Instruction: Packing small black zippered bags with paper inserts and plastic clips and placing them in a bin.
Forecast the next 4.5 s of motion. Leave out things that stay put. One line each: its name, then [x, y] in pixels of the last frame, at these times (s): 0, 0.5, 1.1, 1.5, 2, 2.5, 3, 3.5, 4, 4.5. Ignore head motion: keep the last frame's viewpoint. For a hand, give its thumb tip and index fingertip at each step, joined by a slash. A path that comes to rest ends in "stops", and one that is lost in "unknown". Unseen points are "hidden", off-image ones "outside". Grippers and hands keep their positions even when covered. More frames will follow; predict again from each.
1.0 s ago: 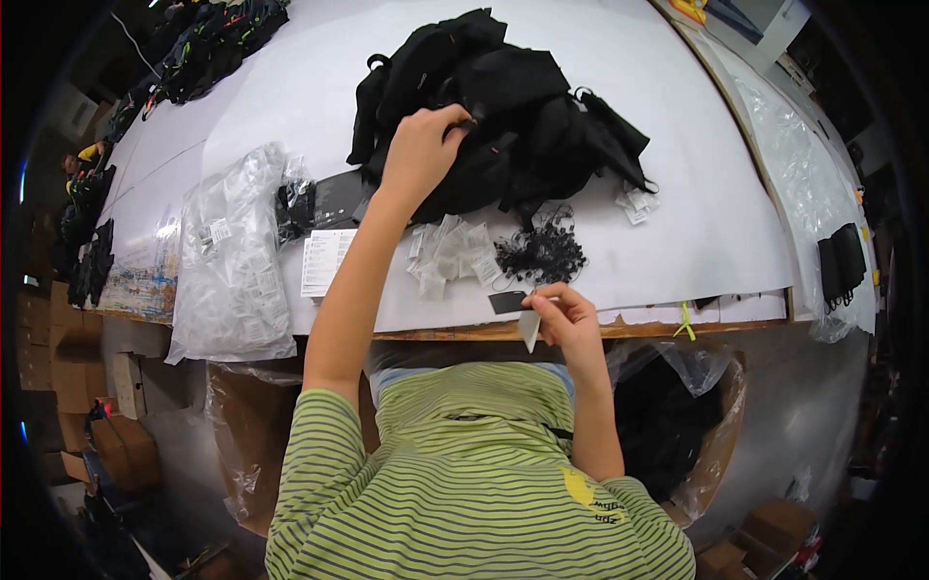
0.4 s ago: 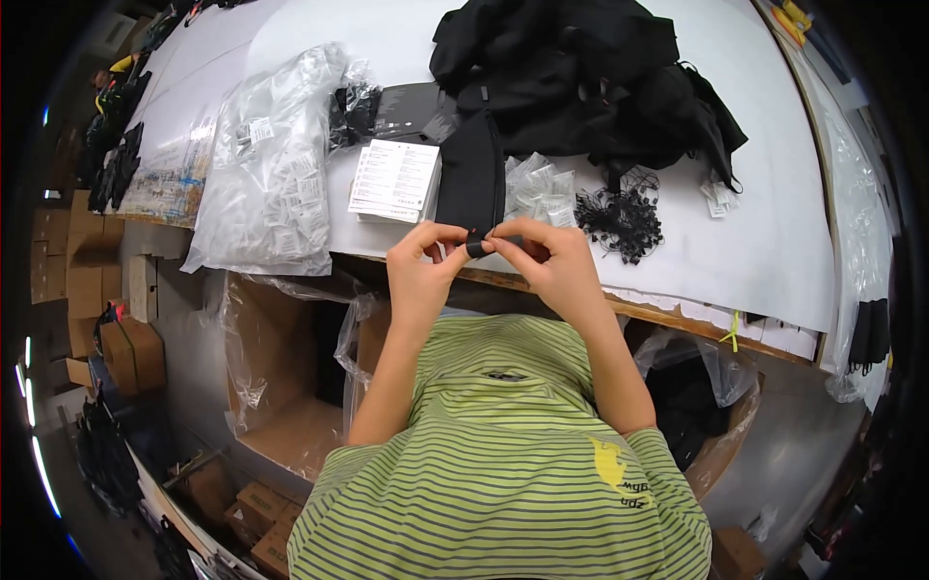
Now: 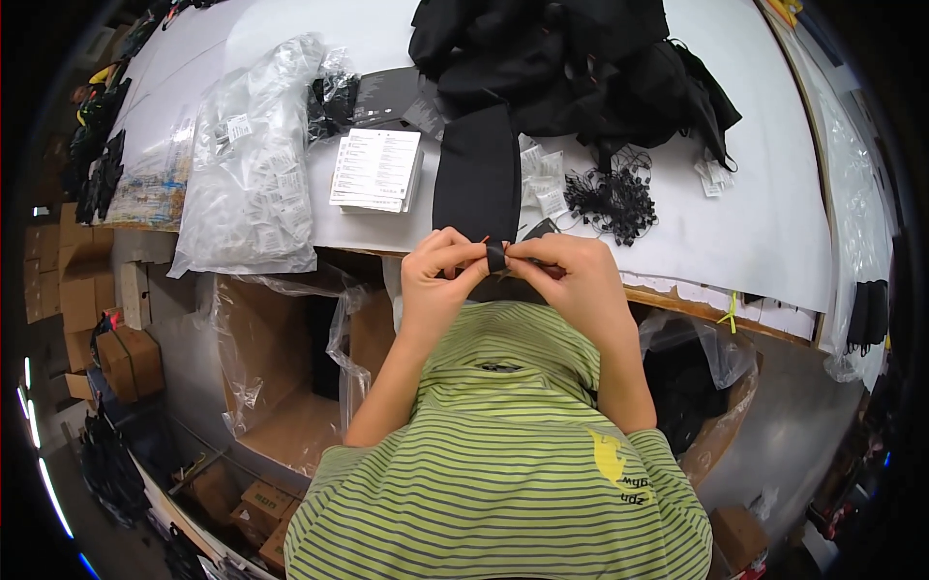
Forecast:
black zippered pouch: [478, 181] [496, 181] [489, 191] [485, 192] [486, 191] [490, 188] [516, 213] [531, 233] [517, 257] [496, 312]
dark gray paper card: [540, 231] [571, 276] [554, 240] [550, 241] [552, 247] [559, 237] [617, 236] [607, 267] [598, 295] [659, 290]
small white sachet: [554, 281] [533, 279] [545, 288] [545, 291] [544, 292] [553, 278] [602, 265] hidden hidden hidden
left hand: [491, 262]/[492, 248] [489, 246]/[493, 245] [548, 279]/[541, 278] [540, 282]/[537, 284] [542, 282]/[534, 285] [511, 226]/[525, 208] [483, 199]/[495, 185] [508, 247]/[528, 232] [487, 272]/[488, 256] [467, 329]/[460, 319]
right hand: [515, 265]/[515, 251] [592, 260]/[597, 251] [573, 262]/[571, 247] [565, 264]/[564, 249] [555, 265]/[561, 247] [575, 257]/[576, 242] [624, 250]/[630, 237] [574, 256]/[576, 238] [576, 305]/[591, 244] [670, 297]/[646, 268]

